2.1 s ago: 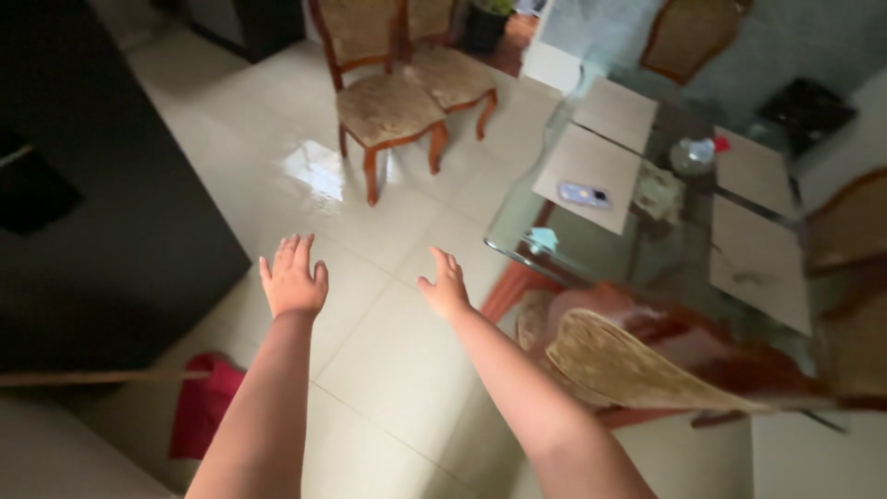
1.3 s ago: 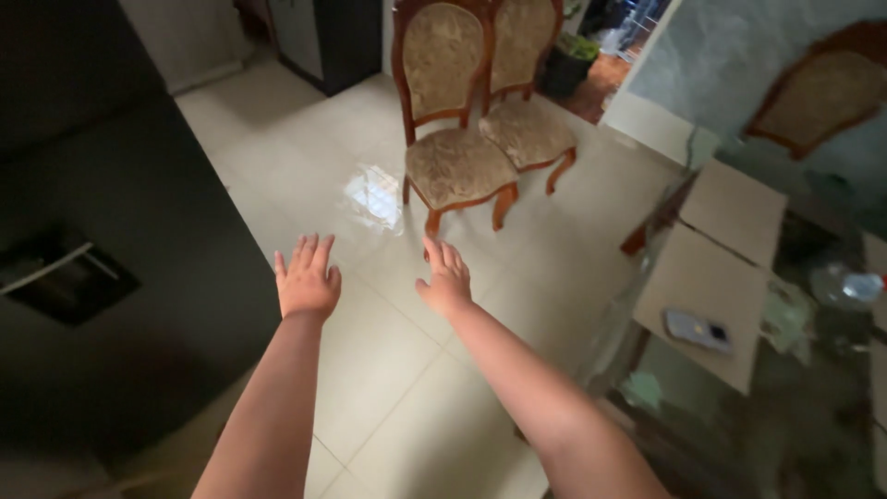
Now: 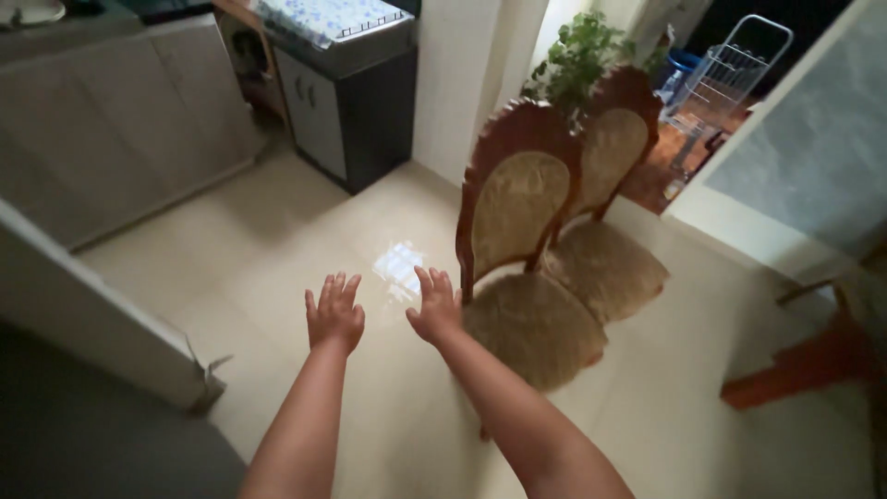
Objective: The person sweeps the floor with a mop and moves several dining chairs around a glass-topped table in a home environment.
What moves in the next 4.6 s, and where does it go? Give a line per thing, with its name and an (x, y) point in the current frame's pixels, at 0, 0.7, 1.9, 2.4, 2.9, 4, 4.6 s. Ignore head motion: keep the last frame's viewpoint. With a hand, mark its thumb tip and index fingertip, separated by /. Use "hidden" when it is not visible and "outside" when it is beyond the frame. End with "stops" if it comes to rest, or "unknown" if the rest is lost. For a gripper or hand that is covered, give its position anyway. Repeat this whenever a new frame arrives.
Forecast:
left hand: (357, 307)/(354, 277) (346, 144)/(347, 120) (492, 35)/(505, 21) (581, 48)/(597, 37) (652, 58)/(670, 52) (827, 98)/(851, 95) outside
right hand: (408, 311)/(418, 268) (381, 163)/(384, 133) (515, 55)/(532, 37) (596, 64)/(619, 49) (662, 70)/(688, 60) (836, 120)/(865, 118) outside

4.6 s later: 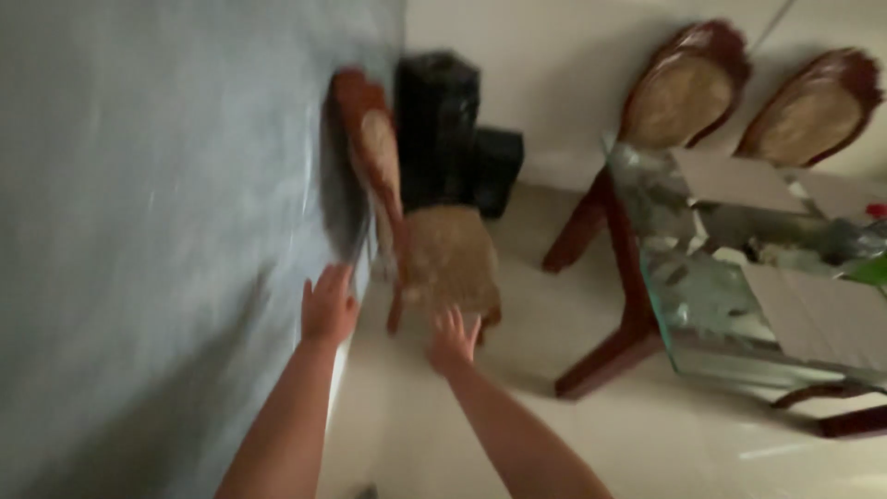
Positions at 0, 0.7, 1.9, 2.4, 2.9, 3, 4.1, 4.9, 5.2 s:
wooden dining chair with beige upholstery: (423, 233) (404, 235) (408, 280) (429, 265) (475, 249) (474, 246) (535, 264) (598, 294) (631, 273)
left hand: (351, 303)/(348, 271) (347, 117)/(337, 94) (404, 137)/(382, 119) (429, 117)/(420, 114) (480, 99)/(471, 100) (481, 102)/(471, 100) (585, 111)/(576, 112) (697, 138)/(684, 143) (721, 129)/(707, 135)
right hand: (429, 351)/(435, 316) (424, 276)/(438, 261) unknown

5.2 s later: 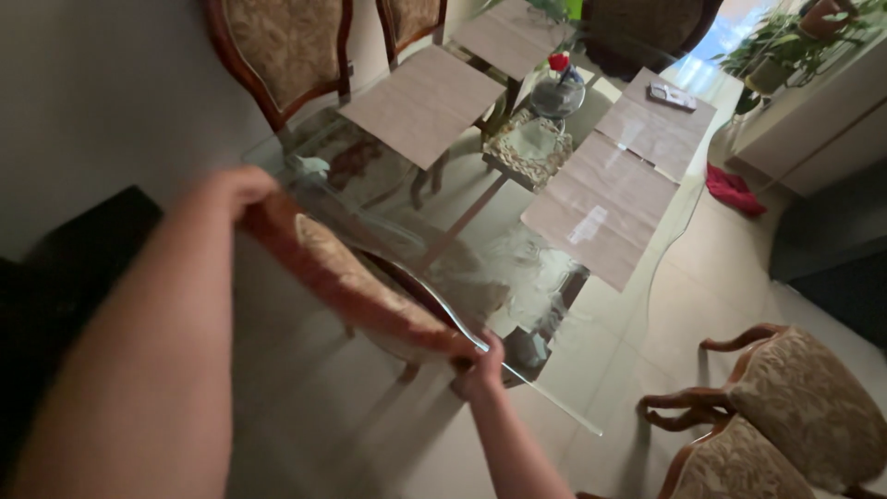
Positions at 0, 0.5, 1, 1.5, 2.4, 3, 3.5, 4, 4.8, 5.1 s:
wooden dining chair with beige upholstery: (371, 291) (378, 300) (378, 297) (404, 287) hidden hidden hidden hidden hidden hidden
wooden dining chair with beige upholstery: (804, 402) (804, 402) (804, 402) (804, 402) (804, 402) (804, 402) (804, 402) (804, 402) (804, 402) outside
left hand: (338, 208)/(327, 211) (328, 173)/(321, 175) (363, 185)/(341, 182) (377, 142)/(377, 132) outside outside outside outside outside outside
right hand: (480, 331)/(465, 337) (482, 307)/(476, 319) (388, 258)/(408, 238) (431, 248)/(444, 233) outside outside outside outside outside outside

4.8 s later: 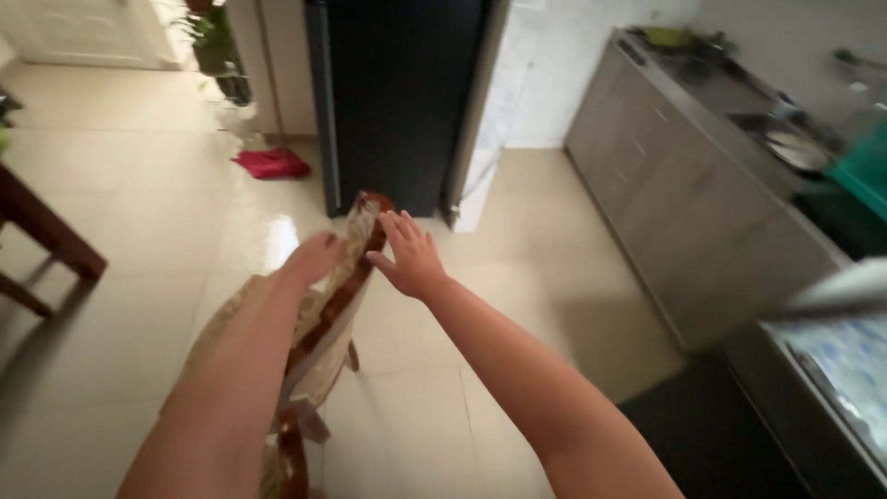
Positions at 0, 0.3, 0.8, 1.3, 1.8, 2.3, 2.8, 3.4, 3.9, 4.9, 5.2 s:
wooden dining chair with beige upholstery: (312, 333) (351, 327) (343, 313) (318, 316) (302, 295) (271, 288) (232, 266) (103, 197) (33, 193) (29, 205) (43, 167)
left hand: (341, 238)/(333, 236) (358, 247)/(345, 241) (297, 307)/(290, 323) (237, 364)/(218, 382) (190, 390)/(214, 378) (124, 354)/(153, 345) outside/(16, 290) outside outside outside outside
right hand: (370, 255)/(385, 212) (383, 230)/(383, 200) (367, 241)/(375, 243) (356, 192)/(353, 208) (352, 140)/(344, 170) (321, 133)/(324, 150) (244, 64)/(240, 95) outside/(93, 12) outside/(51, 23) (36, 17)/(39, 31) outside

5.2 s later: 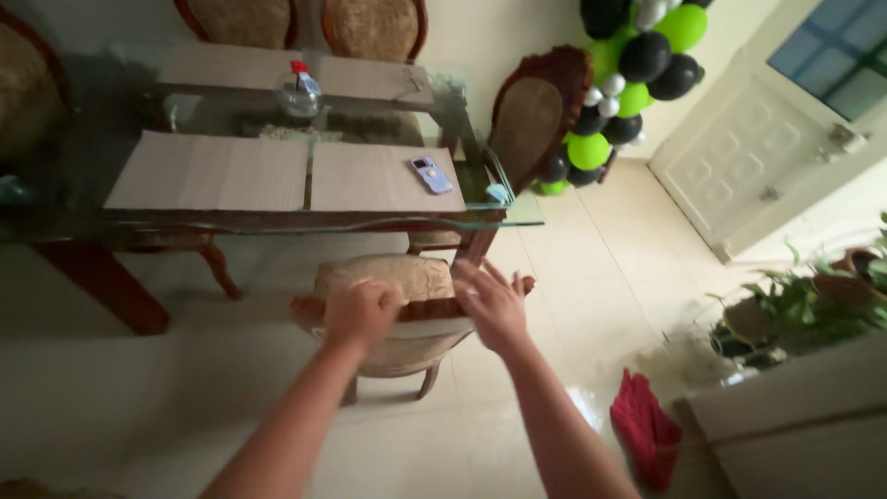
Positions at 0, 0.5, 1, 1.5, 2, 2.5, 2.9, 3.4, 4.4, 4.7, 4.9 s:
wooden dining chair with beige upholstery: (399, 319) (380, 350) (417, 415) (428, 290) stops
left hand: (387, 286)/(378, 309) (405, 305)/(392, 284) outside outside unknown
right hand: (467, 281)/(464, 261) (475, 287)/(471, 279) (453, 375)/(495, 356) outside unknown

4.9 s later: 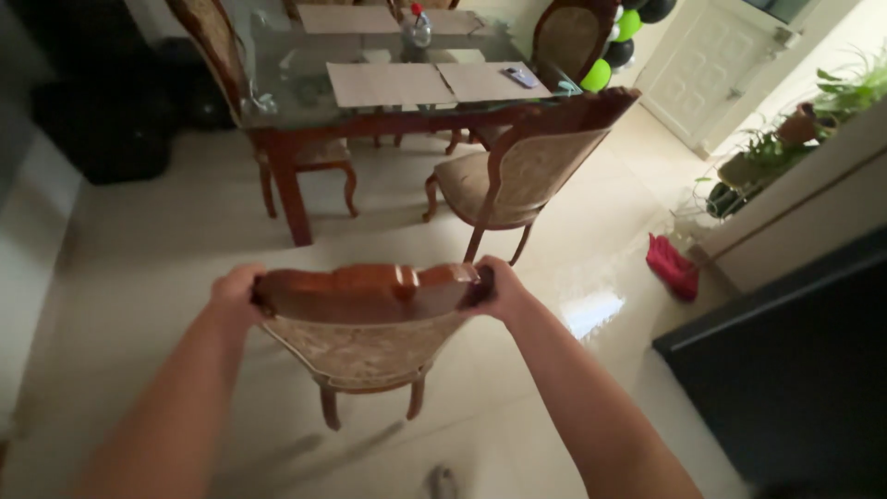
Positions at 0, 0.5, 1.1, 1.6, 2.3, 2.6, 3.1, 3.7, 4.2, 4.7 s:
wooden dining chair with beige upholstery: (369, 333) (375, 267) (375, 212) (370, 207) (379, 203) (381, 204) (384, 203) (363, 199) (363, 199) hidden
left hand: (263, 272)/(266, 278) (294, 190)/(303, 198) (326, 135)/(326, 139) (316, 103)/(310, 112) (340, 104)/(346, 118) (346, 113)/(350, 121) (405, 88)/(400, 97) (471, 73)/(472, 45) (614, 151)/(634, 128) (676, 163)/(707, 146)
right hand: (480, 262)/(467, 269) (470, 155)/(461, 166) (458, 115)/(449, 128) (460, 120)/(472, 121) (435, 95)/(436, 113) (440, 97)/(440, 109) (423, 93)/(424, 79) (504, 101)/(524, 69) (670, 139)/(703, 116) (753, 168)/(796, 152)

